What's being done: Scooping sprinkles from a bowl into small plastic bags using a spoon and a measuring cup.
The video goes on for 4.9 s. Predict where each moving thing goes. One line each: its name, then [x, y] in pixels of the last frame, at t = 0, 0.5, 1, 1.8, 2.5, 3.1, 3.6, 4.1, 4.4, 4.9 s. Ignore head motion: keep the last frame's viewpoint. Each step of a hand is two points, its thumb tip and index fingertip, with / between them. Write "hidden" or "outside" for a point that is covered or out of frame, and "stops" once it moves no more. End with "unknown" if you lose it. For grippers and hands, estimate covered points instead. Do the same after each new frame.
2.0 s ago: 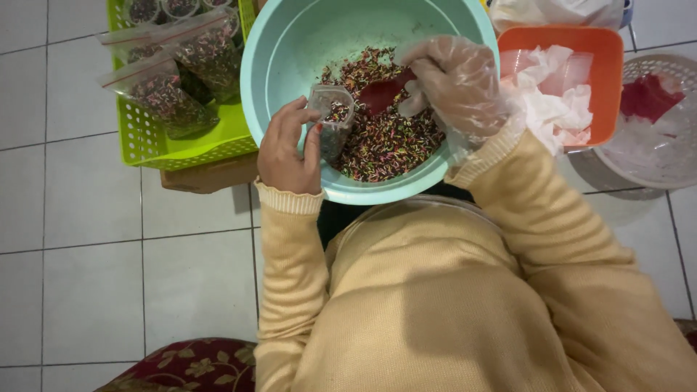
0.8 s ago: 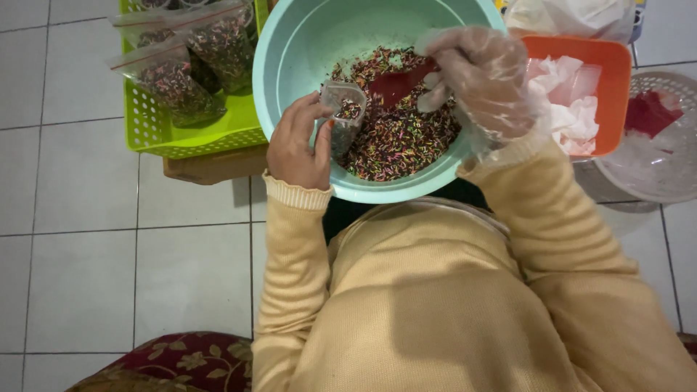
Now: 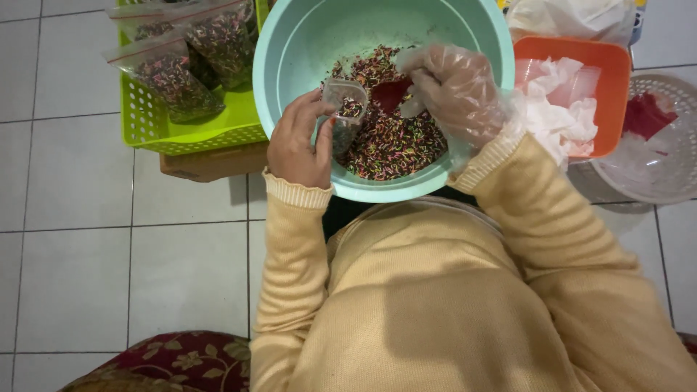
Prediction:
dark red plastic spoon: [393, 93] [399, 68] [394, 70] [386, 70] [336, 112] [399, 88] [411, 78] [404, 67] [399, 91] [412, 59]
right hand: [416, 63]/[403, 69] [448, 35]/[431, 35] [429, 42]/[412, 48] [444, 38]/[432, 37] [377, 97]/[363, 100] [430, 63]/[415, 69] [454, 46]/[437, 49] [431, 52]/[419, 48] [424, 58]/[410, 68] [456, 35]/[440, 41]

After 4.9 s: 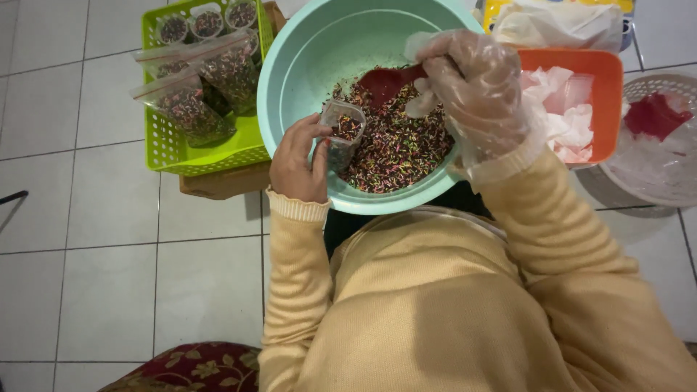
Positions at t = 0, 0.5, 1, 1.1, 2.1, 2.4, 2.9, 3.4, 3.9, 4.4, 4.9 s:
dark red plastic spoon: [391, 82] [385, 90] [386, 107] [390, 100] [387, 119] [386, 100] [378, 109] [383, 114] [374, 96] [387, 115] [370, 98]
right hand: [430, 57]/[415, 64] [412, 74]/[397, 75] [413, 71]/[403, 81] [425, 65]/[411, 72] [413, 87]/[403, 92] [431, 63]/[419, 75] [408, 74]/[395, 85] [414, 78]/[406, 87] [413, 63]/[398, 73] [410, 80]/[400, 86] [410, 63]/[395, 73]

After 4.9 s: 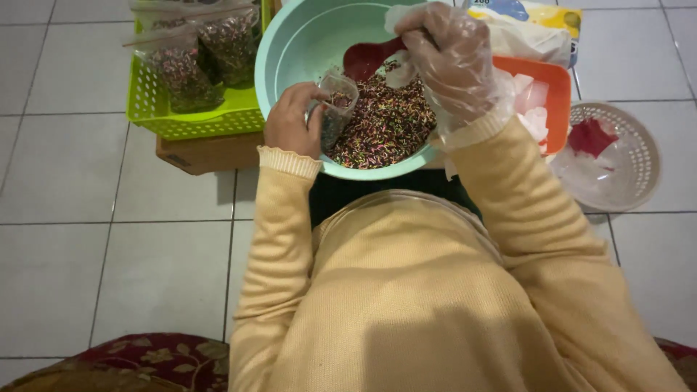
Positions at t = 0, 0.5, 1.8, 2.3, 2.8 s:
dark red plastic spoon: [371, 57] [376, 90] [382, 69] [384, 68] [383, 79]
right hand: [410, 28]/[397, 33] [397, 62]/[388, 66] [415, 31]/[408, 43] [413, 45]/[397, 47] [403, 55]/[393, 61]

